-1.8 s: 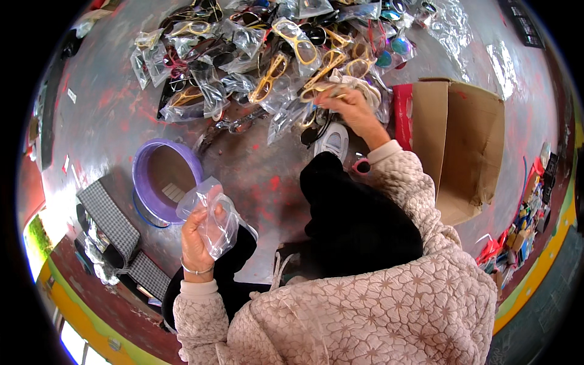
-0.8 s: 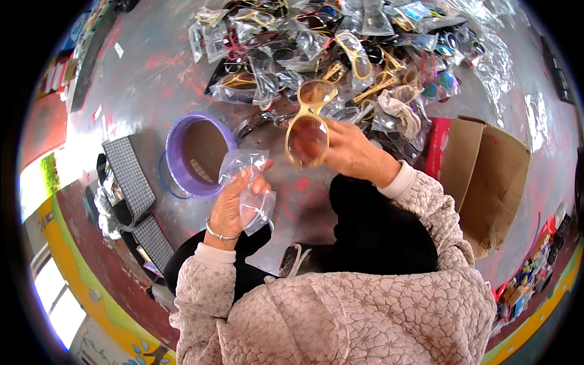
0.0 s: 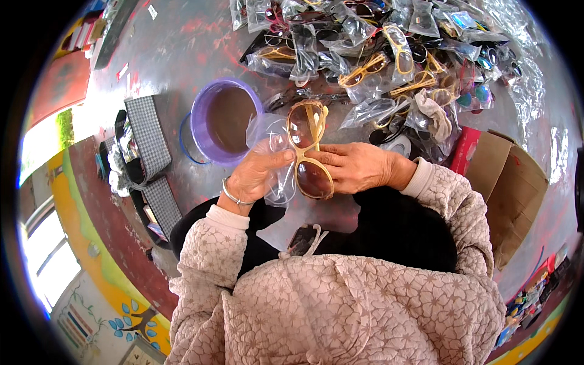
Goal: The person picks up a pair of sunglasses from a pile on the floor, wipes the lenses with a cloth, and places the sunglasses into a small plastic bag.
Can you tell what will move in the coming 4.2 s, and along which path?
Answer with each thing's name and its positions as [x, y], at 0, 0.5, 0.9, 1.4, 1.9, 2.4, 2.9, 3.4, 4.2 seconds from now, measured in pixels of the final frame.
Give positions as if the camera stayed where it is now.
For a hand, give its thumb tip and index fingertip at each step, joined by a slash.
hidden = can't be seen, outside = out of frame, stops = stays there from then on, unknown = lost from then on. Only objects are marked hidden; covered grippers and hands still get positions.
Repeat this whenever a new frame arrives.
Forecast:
yellow-framed sunglasses: [308, 151] [288, 129] [286, 134] [292, 162] [244, 174] [234, 188] [245, 196] [235, 199] [203, 159]
small clear plastic bag: [272, 157] [262, 157] [262, 158] [249, 169] [212, 184] [196, 201] [204, 194] [189, 198] [198, 188]
off-white wiping cloth: [433, 115] [433, 115] [427, 105] [260, 141] [177, 194] [295, 122] [195, 184] [189, 210] [260, 237]
left hand: [291, 151]/[301, 140] [275, 133]/[282, 114] [273, 135]/[280, 124] [275, 158]/[284, 138] [230, 190]/[228, 150] [230, 203]/[234, 176] [236, 213]/[238, 181] [212, 207]/[219, 171] [184, 161]/[191, 140]
right hand: [334, 180]/[313, 174] [356, 132]/[338, 119] [426, 112]/[431, 97] [324, 119]/[318, 85] [221, 66]/[228, 23] [309, 48]/[311, 24] [206, 120]/[218, 94] [196, 134]/[207, 114] [232, 197]/[247, 161]

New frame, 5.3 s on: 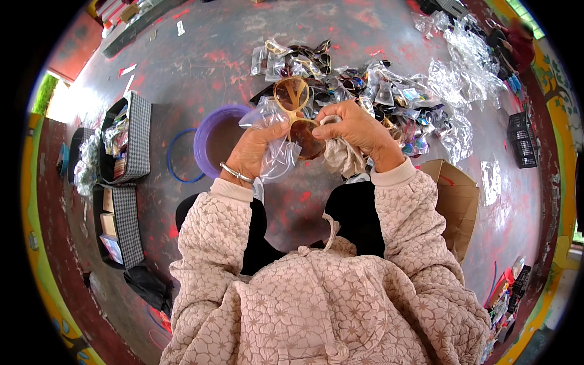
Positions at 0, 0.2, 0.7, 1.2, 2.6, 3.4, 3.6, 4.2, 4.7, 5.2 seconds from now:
yellow-framed sunglasses: [299, 118] [299, 119] [311, 132] [311, 125] [308, 127] [304, 120] [295, 117] [268, 99] [279, 108] [276, 109]
small clear plastic bag: [272, 139] [273, 138] [281, 148] [279, 144] [277, 148] [278, 146] [276, 143] [263, 135] [271, 148] [282, 154]
off-white wiping cloth: [342, 151] [340, 153] [328, 125] [345, 137] [341, 144] [363, 119] [336, 125] [341, 129] [335, 143] [323, 133]
left hand: [285, 121]/[294, 114] [288, 124]/[296, 117] [303, 137]/[307, 132] [304, 136]/[308, 129] [297, 129]/[299, 124] [295, 126]/[297, 122] [289, 121]/[293, 119] [262, 108]/[270, 103] [276, 111]/[288, 106] [281, 116]/[292, 110]
right hand: [316, 134]/[316, 132] [316, 136]/[317, 136] [322, 104]/[326, 96] [334, 94]/[322, 100] [328, 115]/[322, 111] [365, 84]/[361, 91] [344, 89]/[341, 93] [336, 99]/[335, 102] [316, 111]/[317, 111] [314, 102]/[316, 99]

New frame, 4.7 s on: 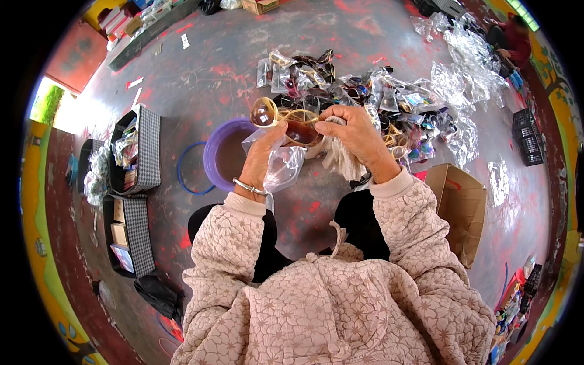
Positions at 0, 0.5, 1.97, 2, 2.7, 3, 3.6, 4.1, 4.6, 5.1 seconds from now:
yellow-framed sunglasses: [285, 121] [282, 122] [293, 124] [292, 124] [267, 114] [272, 116] [273, 113] [317, 97] [314, 163] [302, 147]
small clear plastic bag: [278, 160] [289, 165] [292, 164] [290, 162] [271, 152] [276, 157] [282, 155] [279, 164] [281, 167] [273, 167]
off-white wiping cloth: [340, 153] [328, 144] [338, 153] [337, 151] [355, 128] [312, 116] [318, 160] [352, 131] [348, 161] [348, 127]
left hand: [281, 125]/[293, 119] [287, 129]/[297, 122] [293, 131]/[303, 128] [291, 130]/[301, 127] [260, 120]/[273, 117] [270, 123]/[285, 118] [279, 122]/[286, 118] [291, 144]/[297, 135] [308, 154]/[312, 156] [294, 138]/[297, 138]
right hand: [321, 122]/[321, 123] [317, 114]/[320, 111] [321, 120]/[320, 112] [329, 110]/[328, 105] [343, 99]/[348, 96] [291, 135]/[291, 125] [311, 115]/[312, 119] [360, 87]/[353, 90] [323, 122]/[323, 131] [345, 95]/[340, 97]

